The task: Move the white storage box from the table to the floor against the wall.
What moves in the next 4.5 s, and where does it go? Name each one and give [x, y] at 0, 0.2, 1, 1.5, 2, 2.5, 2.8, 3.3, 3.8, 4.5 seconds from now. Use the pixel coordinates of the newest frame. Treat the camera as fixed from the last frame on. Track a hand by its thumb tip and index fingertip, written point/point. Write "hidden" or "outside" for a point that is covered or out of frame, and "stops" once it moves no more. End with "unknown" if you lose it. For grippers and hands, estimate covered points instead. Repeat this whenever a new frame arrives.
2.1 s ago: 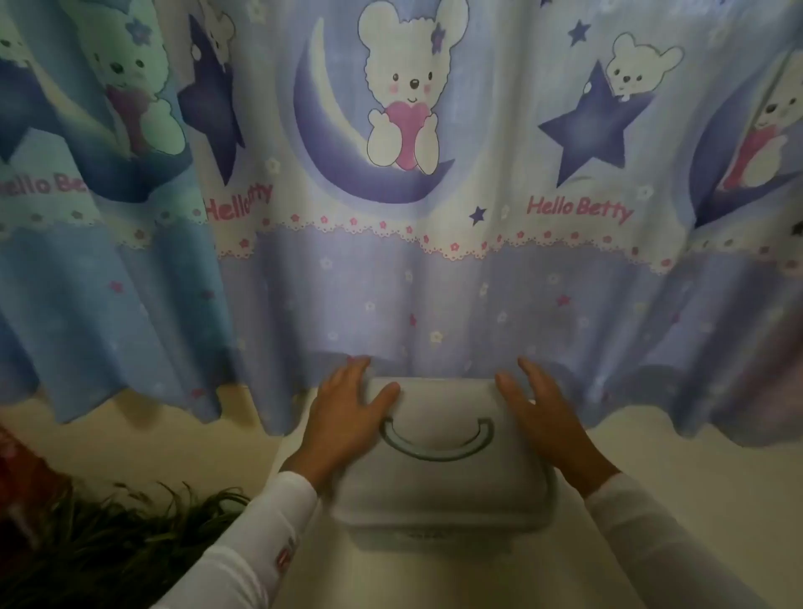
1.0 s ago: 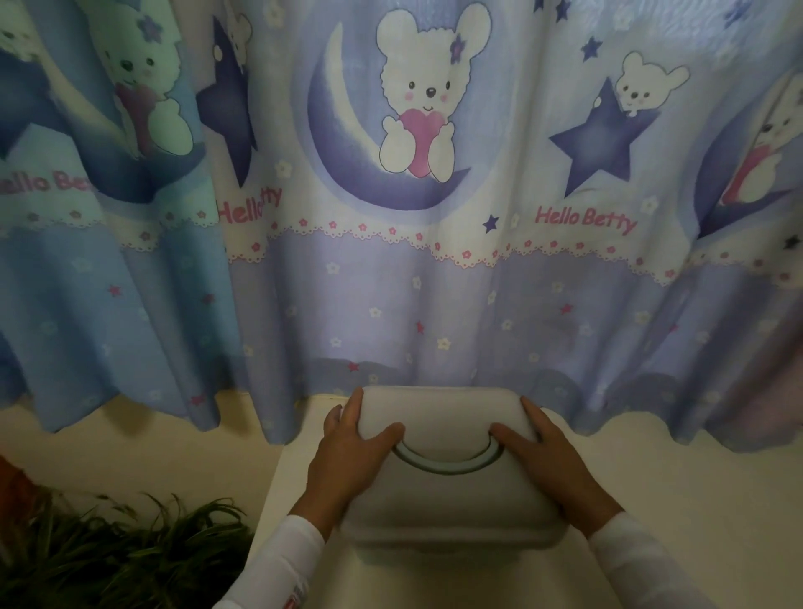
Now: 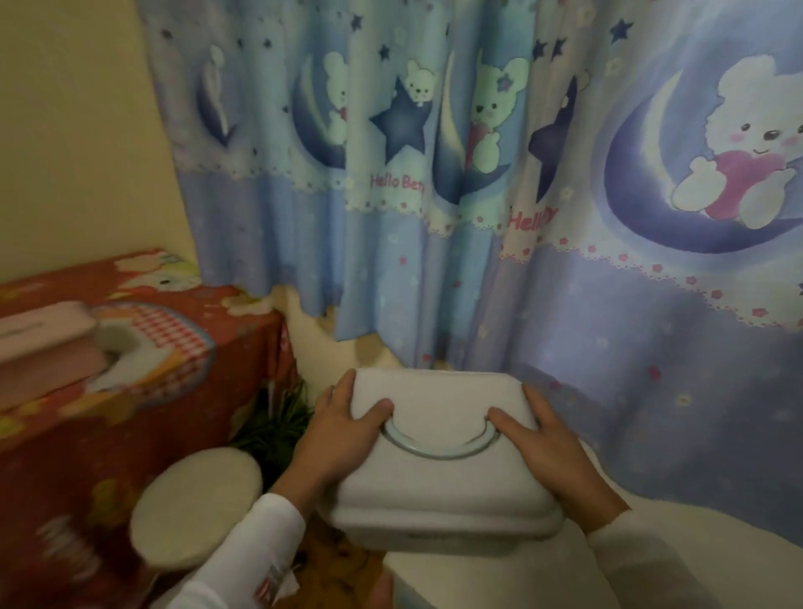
white storage box with curved handle: [439, 452] [382, 478] outside outside outside outside outside outside outside outside
left hand: [387, 395]/[351, 366] [317, 423]/[275, 393] outside unknown
right hand: [492, 405]/[521, 376] [428, 416]/[454, 379] outside outside outside outside outside outside outside outside

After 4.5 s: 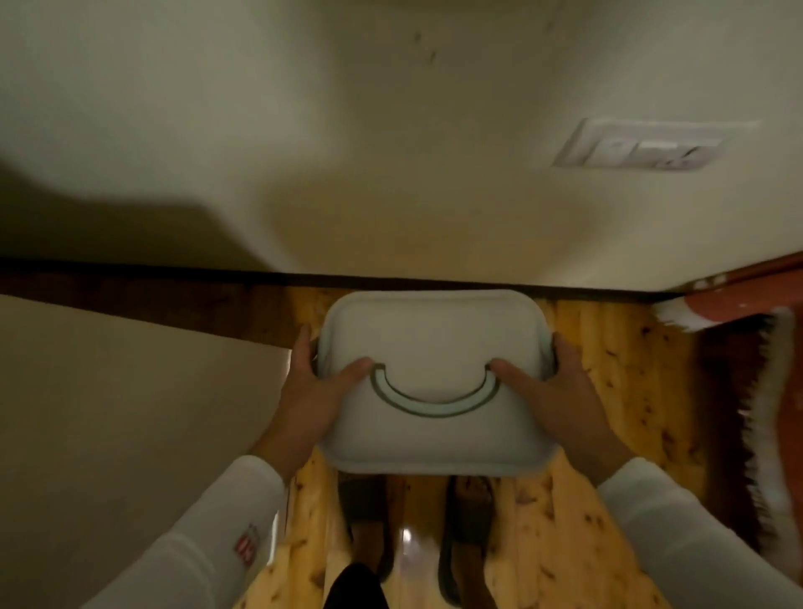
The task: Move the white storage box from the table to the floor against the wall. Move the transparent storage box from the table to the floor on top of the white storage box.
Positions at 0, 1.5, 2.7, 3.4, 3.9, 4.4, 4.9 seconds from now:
white storage box with curved handle: [435, 382] [414, 330] [414, 320] [411, 334] stops
left hand: [370, 356]/[310, 317] [363, 304]/[366, 306] [359, 292]/[356, 293] [378, 281]/[354, 267] [358, 263]/[325, 229] [215, 222]/[189, 152] unknown
right hand: [493, 356]/[540, 331] [442, 318]/[471, 307] [451, 306]/[487, 293] [433, 298]/[470, 274] [394, 264]/[435, 233] [288, 218]/[396, 159] unknown

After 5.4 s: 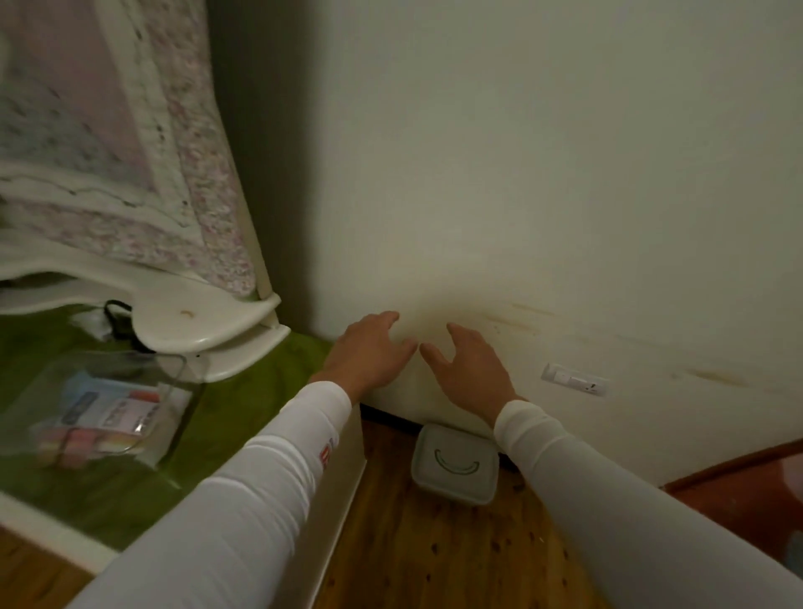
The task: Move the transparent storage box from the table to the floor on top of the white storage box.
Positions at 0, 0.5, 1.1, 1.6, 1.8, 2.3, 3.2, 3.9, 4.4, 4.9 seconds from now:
transparent storage box with packets inside: [103, 414] [103, 414] [103, 414] [103, 414] [103, 414] [113, 410] [117, 412] [175, 418] [315, 442] [442, 473]
left hand: [416, 335]/[396, 307] [241, 324]/[236, 305] [25, 348]/[49, 338] [8, 364]/[24, 354] [22, 365]/[25, 358] [45, 382]/[51, 389] [53, 390]/[56, 397] [108, 387]/[113, 393] [258, 404]/[263, 403] [393, 438]/[390, 428]
right hand: [421, 342]/[449, 320] [264, 327]/[302, 303] [97, 355]/[151, 343] [102, 361]/[162, 355] [111, 368]/[160, 362] [115, 381]/[193, 380] [123, 390]/[141, 393] [181, 403]/[199, 408] [340, 438]/[349, 446] [489, 478]/[491, 482]

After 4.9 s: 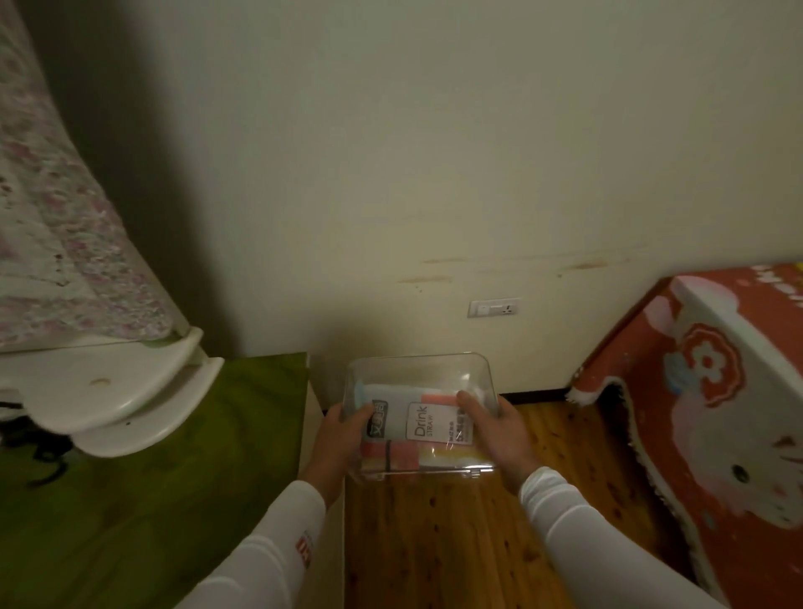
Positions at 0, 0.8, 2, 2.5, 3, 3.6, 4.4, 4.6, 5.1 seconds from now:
transparent storage box with packets inside: [420, 416] [431, 379] [429, 423] [425, 427] [425, 429] [423, 430] [430, 431] stops
left hand: [369, 404]/[362, 400] [386, 348]/[380, 347] [403, 393]/[402, 394] [397, 394]/[404, 396] [394, 396]/[400, 401] [394, 393]/[398, 401] [405, 355]/[395, 358] [407, 341]/[395, 344] [419, 305]/[409, 303]
right hand: [459, 397]/[461, 402] [445, 332]/[451, 338] [442, 386]/[445, 385] [439, 394]/[440, 394] [437, 396]/[439, 395] [441, 388]/[448, 390] [442, 364]/[443, 358] [441, 348]/[453, 347] [454, 312]/[472, 310]

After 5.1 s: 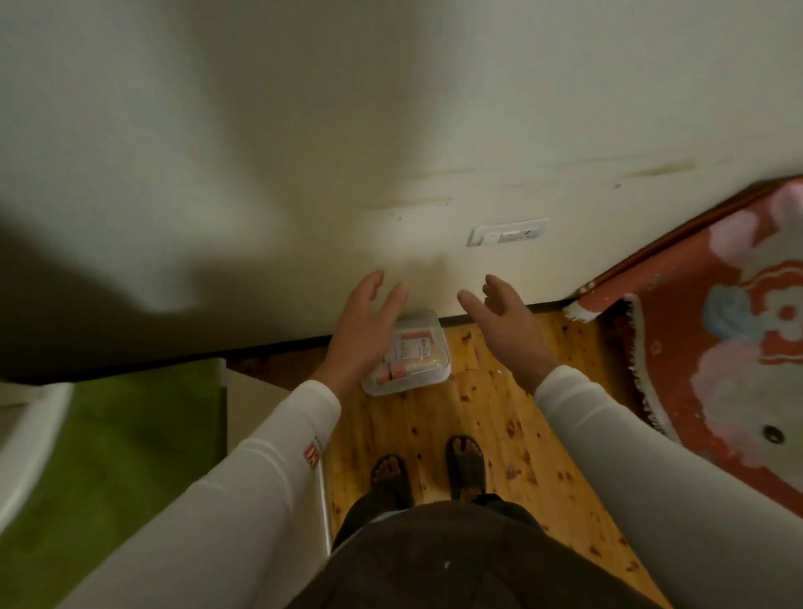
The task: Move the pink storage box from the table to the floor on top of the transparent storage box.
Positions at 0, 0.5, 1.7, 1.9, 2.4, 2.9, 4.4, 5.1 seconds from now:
left hand: [402, 283]/[383, 265] [604, 276]/[563, 243] outside outside outside outside outside outside
right hand: [463, 289]/[488, 270] [627, 288]/[648, 263] outside outside outside outside outside outside

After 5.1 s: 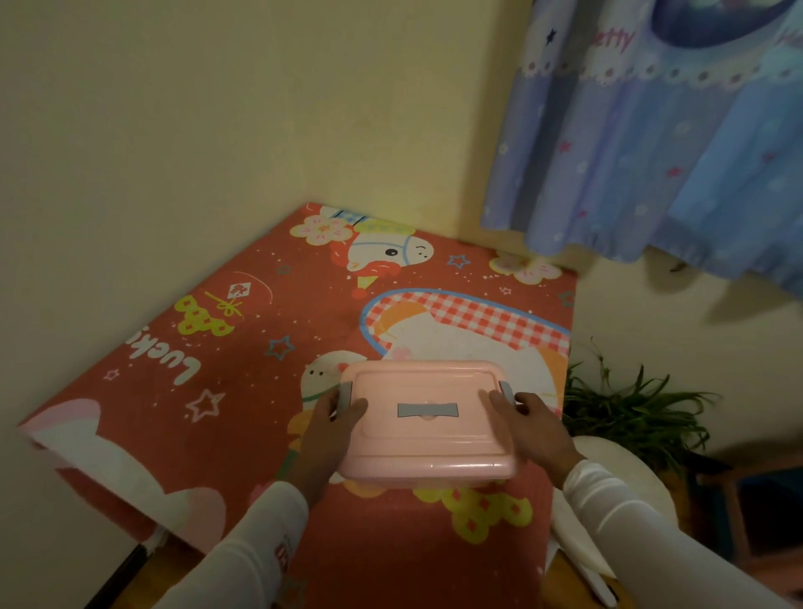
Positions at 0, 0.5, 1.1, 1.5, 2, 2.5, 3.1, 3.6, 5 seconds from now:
pink storage box with gray latches: [428, 421] [433, 423] [396, 423] [303, 468] outside outside outside outside outside
left hand: [362, 396]/[344, 383] [373, 414]/[348, 385] [306, 433]/[286, 398] [172, 539]/[120, 508] outside unknown
right hand: [492, 389]/[507, 397] [479, 402]/[500, 399] [427, 412]/[454, 406] [326, 468]/[359, 447] outside outside outside outside outside

